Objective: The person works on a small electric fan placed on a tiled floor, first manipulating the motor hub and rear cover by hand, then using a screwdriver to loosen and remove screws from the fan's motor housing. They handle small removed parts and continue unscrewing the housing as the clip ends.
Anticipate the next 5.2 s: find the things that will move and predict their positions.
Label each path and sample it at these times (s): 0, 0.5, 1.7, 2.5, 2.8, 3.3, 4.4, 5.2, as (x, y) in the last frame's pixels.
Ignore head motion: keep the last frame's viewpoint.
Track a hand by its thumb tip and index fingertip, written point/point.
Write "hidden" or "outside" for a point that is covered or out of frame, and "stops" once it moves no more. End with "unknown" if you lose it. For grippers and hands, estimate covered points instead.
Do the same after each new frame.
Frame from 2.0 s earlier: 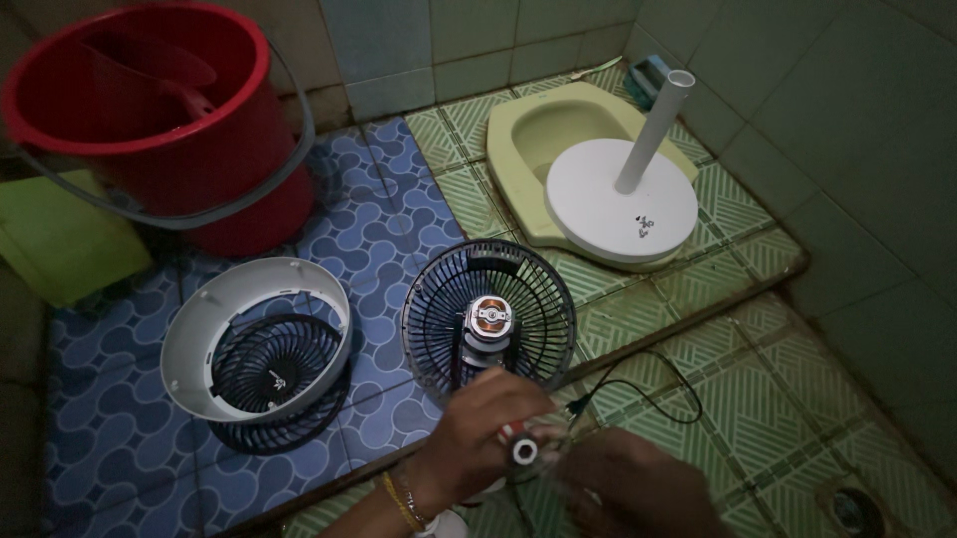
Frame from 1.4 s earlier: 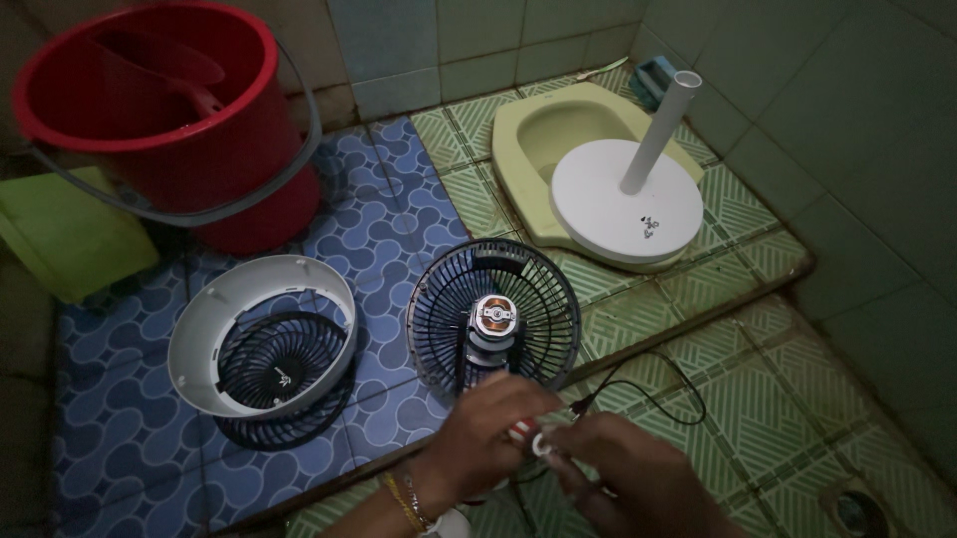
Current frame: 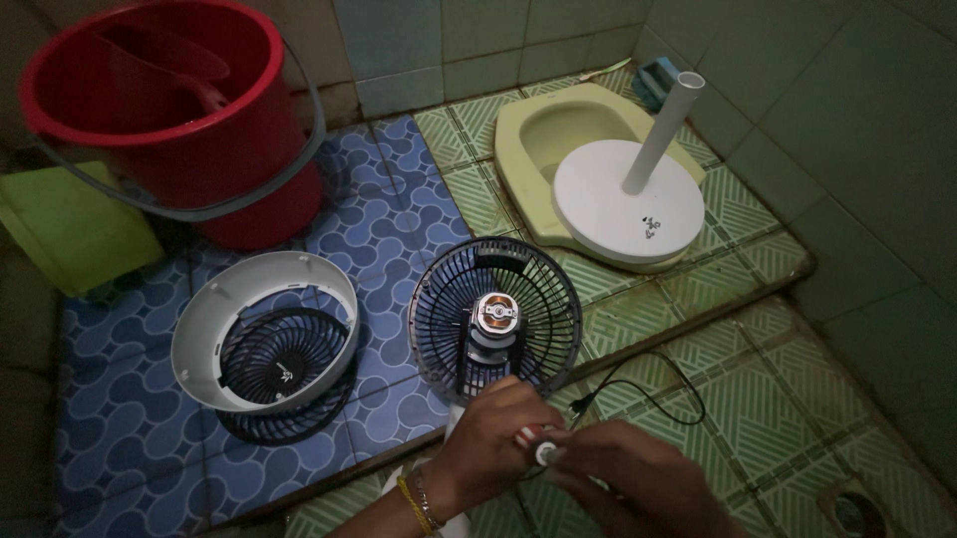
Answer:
red and white screwdriver: (538, 445) (540, 430) (554, 481) (559, 475) (551, 476) (534, 435) (670, 290) (619, 330)
left hand: (556, 442)/(556, 435) (544, 426)/(548, 412) (543, 491)/(541, 472) (557, 479)/(557, 472) (545, 480)/(548, 468) (567, 450)/(556, 432) (505, 368)/(480, 319) (491, 363)/(466, 316)
right hand: (559, 489)/(565, 460) (576, 456)/(567, 434) (578, 492)/(537, 430) (574, 474)/(543, 440) (567, 486)/(535, 442) (607, 405)/(571, 395) (667, 285)/(689, 294) (602, 320)/(618, 315)

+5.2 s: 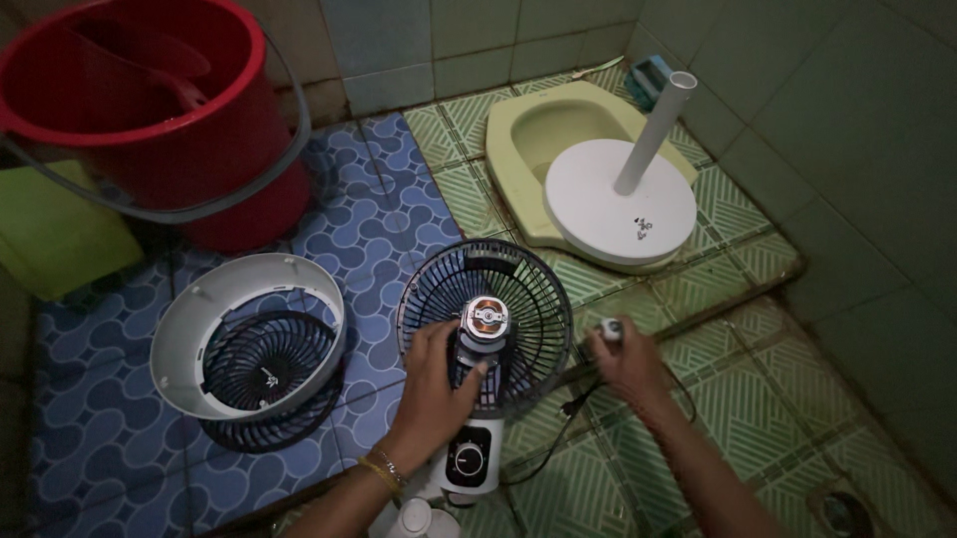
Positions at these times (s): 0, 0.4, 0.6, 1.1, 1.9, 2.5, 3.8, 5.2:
red and white screwdriver: (610, 333) (638, 317) (629, 348) (596, 400) (560, 418) (540, 408) (517, 401) (611, 373)
left hand: (479, 369)/(454, 321) (499, 374)/(484, 331) (548, 398)/(537, 340) (583, 442)/(593, 405) (575, 445)/(577, 402) (560, 432)/(562, 397) (541, 416)/(525, 409) (514, 372)/(488, 331)
right hand: (593, 323)/(609, 319) (669, 299)/(658, 321) (678, 319)/(648, 344) (608, 374)/(575, 375) (618, 381)/(589, 380) (622, 401)/(625, 382) (546, 379)/(542, 376) (606, 392)/(603, 355)

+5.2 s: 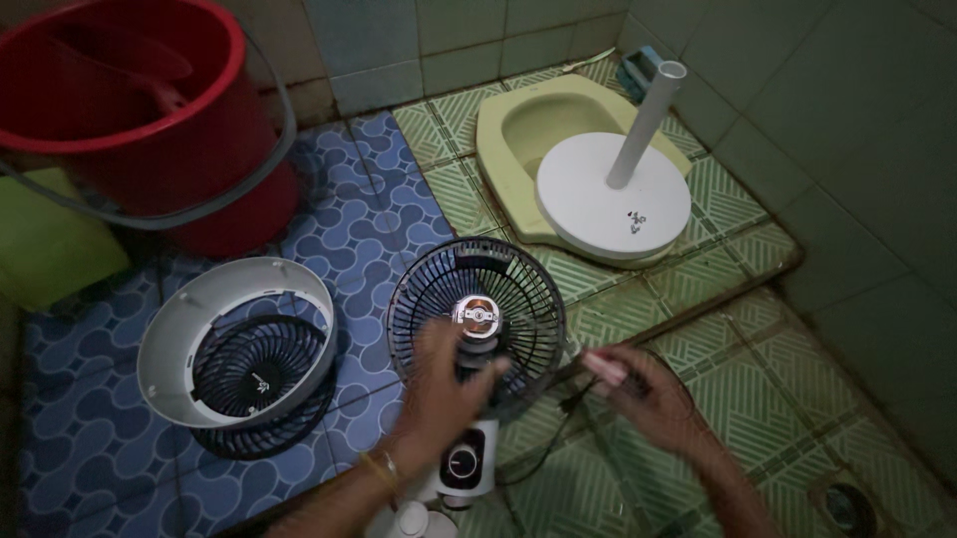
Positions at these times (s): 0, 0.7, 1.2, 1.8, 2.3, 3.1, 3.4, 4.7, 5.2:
red and white screwdriver: (606, 369) (590, 336) (584, 330) (584, 328) (576, 341) (583, 330) (584, 329) (574, 319) (577, 315)
left hand: (506, 370)/(478, 330) (483, 335)/(469, 294) (483, 336)/(467, 293) (482, 338)/(467, 292) (483, 336)/(468, 292) (480, 335)/(466, 291) (481, 335)/(464, 289) stops
right hand: (601, 388)/(597, 351) (621, 359)/(602, 325) (616, 352)/(597, 322) (615, 350)/(596, 319) (609, 356)/(590, 327) (614, 350)/(595, 321) (615, 352)/(594, 320) (603, 308)/(593, 316) (613, 320)/(606, 310)

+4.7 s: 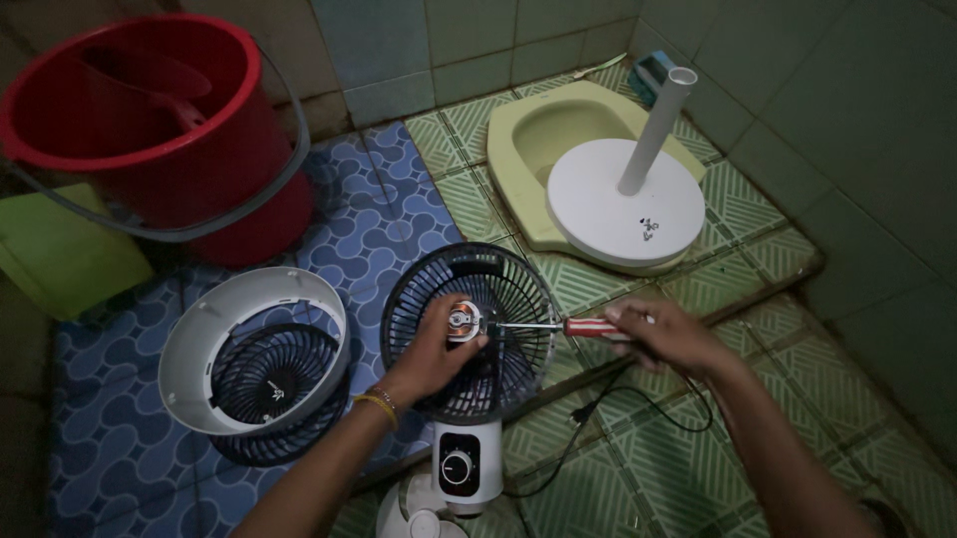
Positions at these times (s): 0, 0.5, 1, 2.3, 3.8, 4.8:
left hand: (481, 342)/(463, 298) (484, 338)/(467, 297) (486, 340)/(471, 297) (505, 346)/(474, 296) stops
right hand: (612, 316)/(602, 324) (622, 329)/(615, 318) (621, 332)/(619, 319) (624, 322)/(622, 317) (631, 301)/(625, 306) (622, 310)/(628, 304)

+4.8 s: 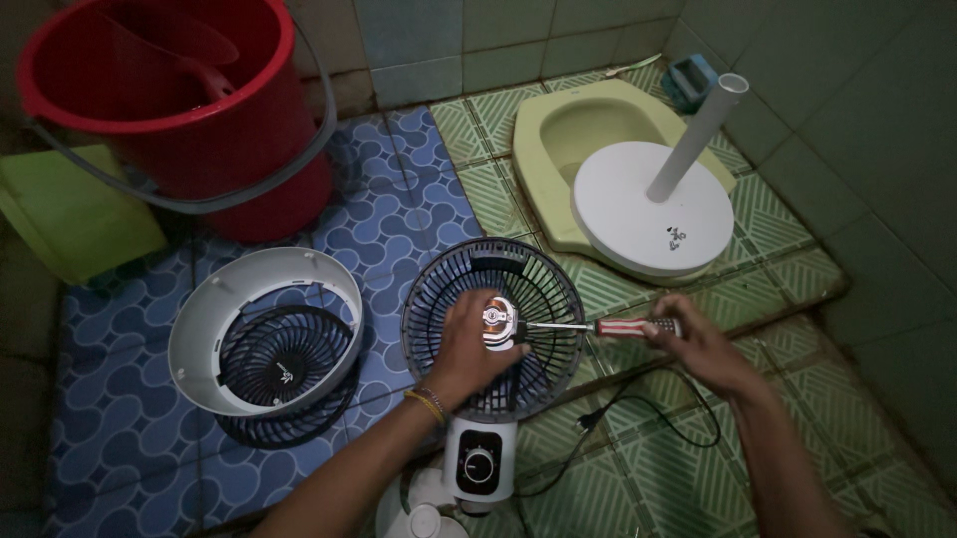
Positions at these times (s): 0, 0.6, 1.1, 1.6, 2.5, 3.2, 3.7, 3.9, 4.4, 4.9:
red and white screwdriver: (612, 327) (608, 327) (605, 324) (605, 325) (608, 324) (609, 330) (629, 330) (685, 335) (627, 497) (591, 513)
left hand: (523, 351)/(496, 295) (524, 351)/(497, 296) (518, 349)/(489, 295) (516, 348)/(488, 297) (519, 351)/(494, 298) (521, 351)/(495, 297) (514, 348)/(507, 294) (491, 349)/(495, 279) (458, 326)/(465, 308) (449, 326)/(461, 314)
right hand: (646, 322)/(651, 315) (647, 337)/(649, 320) (646, 312)/(644, 318) (643, 322)/(648, 313) (652, 331)/(649, 320) (642, 313)/(640, 330) (650, 319)/(647, 308) (699, 316)/(678, 313) (606, 495)/(600, 487) (610, 518)/(590, 489)

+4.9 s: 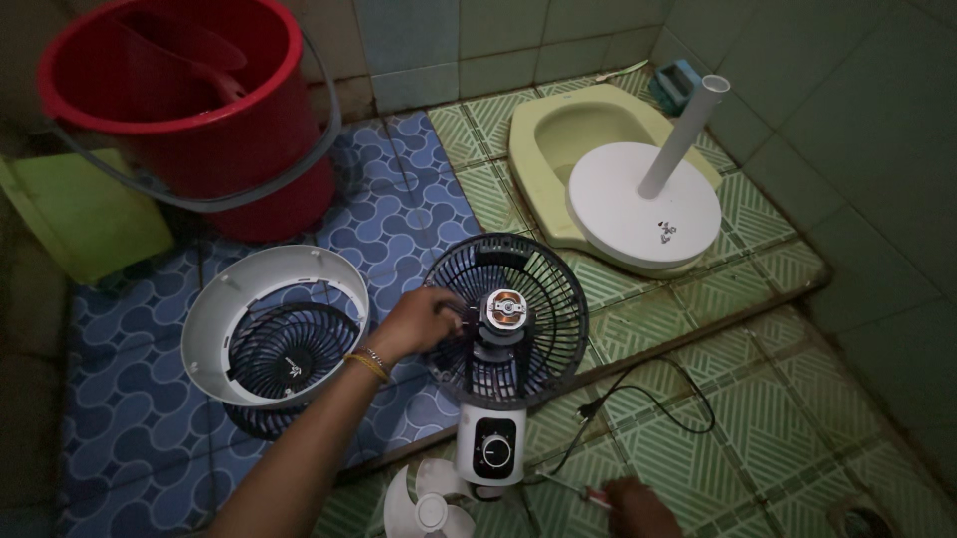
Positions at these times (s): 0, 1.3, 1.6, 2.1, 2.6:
fan body with motor and black rear grille: (502, 332) (517, 335) (524, 337) (527, 340) (538, 349)
left hand: (453, 317)/(464, 306) (489, 324)/(490, 318) (498, 330)/(499, 324) (502, 339)/(504, 325) (508, 317)/(523, 272)
right hand: (611, 502)/(591, 475) (491, 354)/(550, 299) (499, 348)/(558, 297) (510, 350)/(561, 302) (523, 371)/(555, 317)

